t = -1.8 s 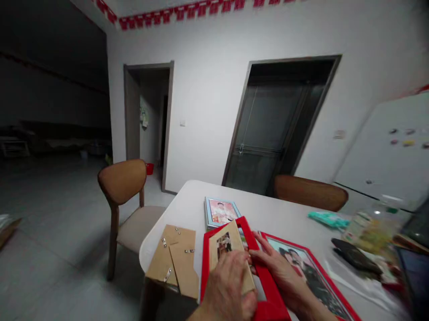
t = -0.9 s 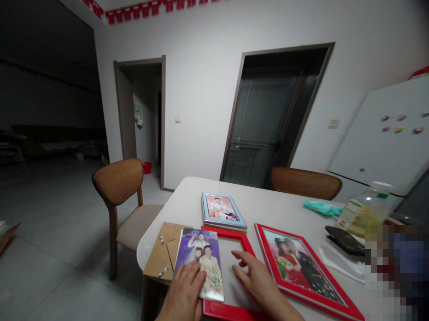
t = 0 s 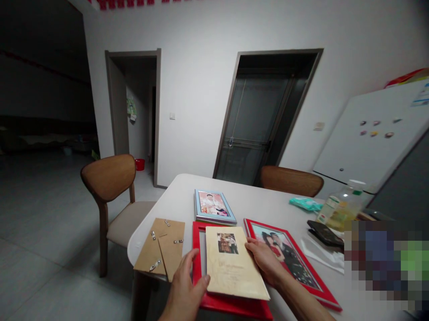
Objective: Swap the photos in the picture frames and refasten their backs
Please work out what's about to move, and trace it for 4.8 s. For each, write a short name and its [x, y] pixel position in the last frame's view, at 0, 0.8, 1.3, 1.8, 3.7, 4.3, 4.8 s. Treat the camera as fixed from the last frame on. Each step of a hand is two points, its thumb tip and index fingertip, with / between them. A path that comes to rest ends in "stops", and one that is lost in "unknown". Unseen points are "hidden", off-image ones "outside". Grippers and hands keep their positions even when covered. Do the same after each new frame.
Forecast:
red picture frame: [227, 268] [224, 265] [224, 265] [224, 265] [218, 260] [219, 265] [217, 260]
purple wedding photo: [233, 259] [222, 263] [223, 261] [223, 261] hidden hidden hidden
brown backing board with stand: [163, 249] [163, 249] [167, 248] [225, 265] [218, 260] [217, 263] [215, 257]
left hand: [205, 276]/[197, 250] [181, 303]/[193, 271] [147, 270]/[153, 255] [217, 296]/[218, 279] [211, 306]/[212, 287] [208, 313]/[211, 289] [207, 308]/[212, 285]
right hand: [245, 244]/[233, 240] [232, 246]/[234, 244] [163, 275]/[167, 250] [249, 287]/[237, 266] [206, 250]/[200, 249] [210, 229]/[211, 233] [228, 225]/[226, 231]

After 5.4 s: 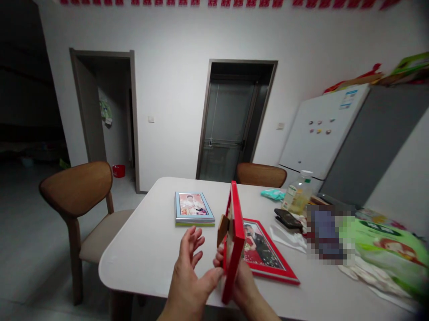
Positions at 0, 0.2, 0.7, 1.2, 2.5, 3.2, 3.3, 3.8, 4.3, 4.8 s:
red picture frame: [234, 241] [247, 233] [259, 244] stops
purple wedding photo: hidden [249, 232] [258, 241] [258, 246] stops
light blue picture frame: [193, 206] [193, 206] [193, 206] hidden [189, 266] [187, 266] [187, 266] [186, 264] [183, 262] [186, 265]
brown backing board with stand: hidden hidden hidden hidden [181, 264] [177, 266] [177, 267] [173, 263] [173, 262] [177, 264]
left hand: [216, 269]/[199, 232] [230, 254]/[228, 227] [225, 268]/[225, 249] [186, 253]/[182, 246] [173, 313]/[178, 296] [172, 317]/[176, 298] [173, 317]/[176, 299] [172, 316]/[177, 297] [172, 311]/[176, 294] [175, 310]/[177, 293]
right hand: [226, 242]/[222, 245] [255, 233]/[250, 233] [268, 235]/[269, 233] unknown

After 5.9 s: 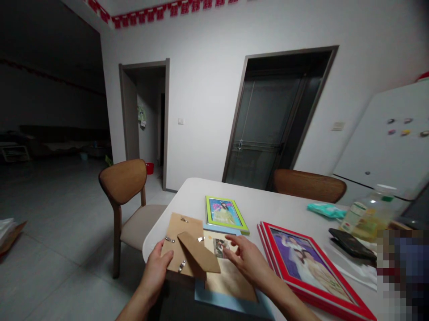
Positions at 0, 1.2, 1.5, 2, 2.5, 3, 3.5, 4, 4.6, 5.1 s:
light blue picture frame: [230, 272] [232, 250] [235, 274] [229, 267] [229, 267] [229, 267] [229, 267] [229, 267] [229, 267] [225, 264]
pink wedding photo: [228, 266] [214, 225] [192, 256] [193, 258] [220, 244] [231, 266] [229, 268] [228, 264] hidden hidden
brown backing board with stand: [186, 246] [170, 246] [170, 246] [170, 246] [170, 246] [170, 246] [170, 246] [172, 251] [222, 263] [227, 262]
left hand: [176, 248]/[175, 239] [219, 252]/[218, 226] [175, 259]/[173, 246] [189, 297]/[207, 271] [207, 259]/[202, 240] outside/[230, 298] [220, 320]/[227, 301] [147, 274]/[158, 256] [216, 299]/[222, 288] [217, 310]/[222, 291]
right hand: [226, 250]/[224, 239] [239, 236]/[243, 218] [254, 267]/[254, 250] [234, 264]/[228, 252] [235, 242]/[229, 229] [243, 254]/[236, 242] [238, 257]/[239, 252] [176, 277]/[178, 254] [253, 290]/[238, 274] [233, 289]/[223, 277]

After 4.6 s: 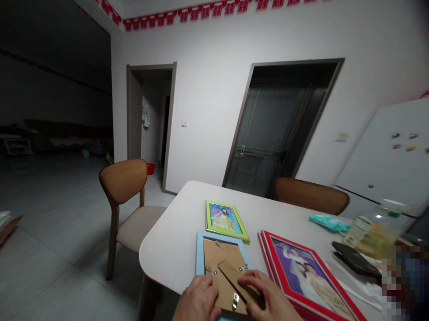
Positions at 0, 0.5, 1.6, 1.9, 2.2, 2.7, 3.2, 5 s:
light blue picture frame: [226, 274] [226, 273] [225, 275] [222, 274] [221, 271] [219, 273] [219, 274] [223, 253]
brown backing board with stand: [226, 274] [230, 272] [227, 274] [221, 272] [220, 266] [215, 269] [213, 268] [244, 255]
left hand: [214, 309]/[220, 298] outside/[220, 301] [207, 320]/[215, 304] [206, 320]/[215, 303] outside/[213, 299] outside/[213, 302] outside/[213, 303] [217, 299]/[211, 291]
right hand: [253, 302]/[238, 284] [232, 300]/[222, 286] [239, 268]/[237, 276] [214, 266]/[209, 264] [202, 263]/[198, 269] [203, 260]/[199, 262] [204, 254]/[202, 255] [249, 244]/[240, 248]

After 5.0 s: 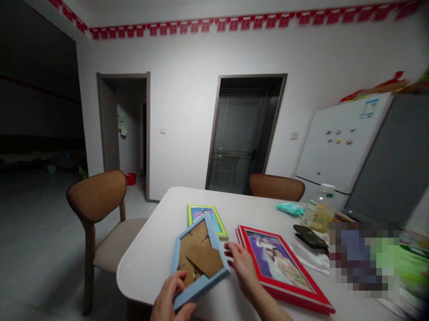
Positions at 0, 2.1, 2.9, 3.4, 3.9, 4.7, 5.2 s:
light blue picture frame: [199, 257] [276, 258] stops
lime green picture frame: [207, 219] [207, 266] [202, 271] [192, 266] [191, 265] [190, 265] [191, 269]
photo of woman in yellow dress: [206, 217] [206, 263] hidden hidden hidden hidden hidden
brown backing board with stand: hidden hidden [202, 267] [195, 264] [194, 261] [194, 265] [198, 266]
right hand: [223, 243]/[217, 249] outside/[196, 287] [227, 282]/[220, 273] [215, 280]/[210, 270] [195, 278]/[192, 280] [196, 241]/[193, 242] [206, 250]/[201, 244]

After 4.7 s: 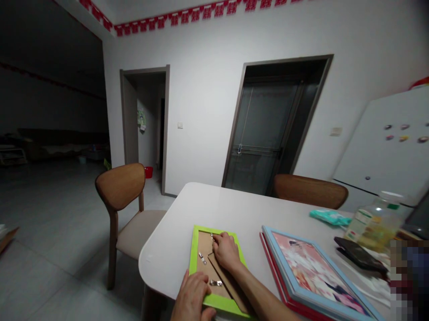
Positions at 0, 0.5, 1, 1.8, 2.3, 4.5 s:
lime green picture frame: [218, 267] [220, 276] [224, 271] [231, 268] [231, 268] hidden
brown backing board with stand: [216, 265] [219, 269] [220, 265] [213, 244] [203, 251] [166, 256]
left hand: [206, 311]/[213, 296] [207, 313]/[213, 296] [207, 312]/[213, 294] [200, 257]/[194, 241] [189, 250]/[184, 240] [236, 270]/[233, 242]
right hand: [217, 240]/[213, 240] [229, 251]/[222, 243] unknown

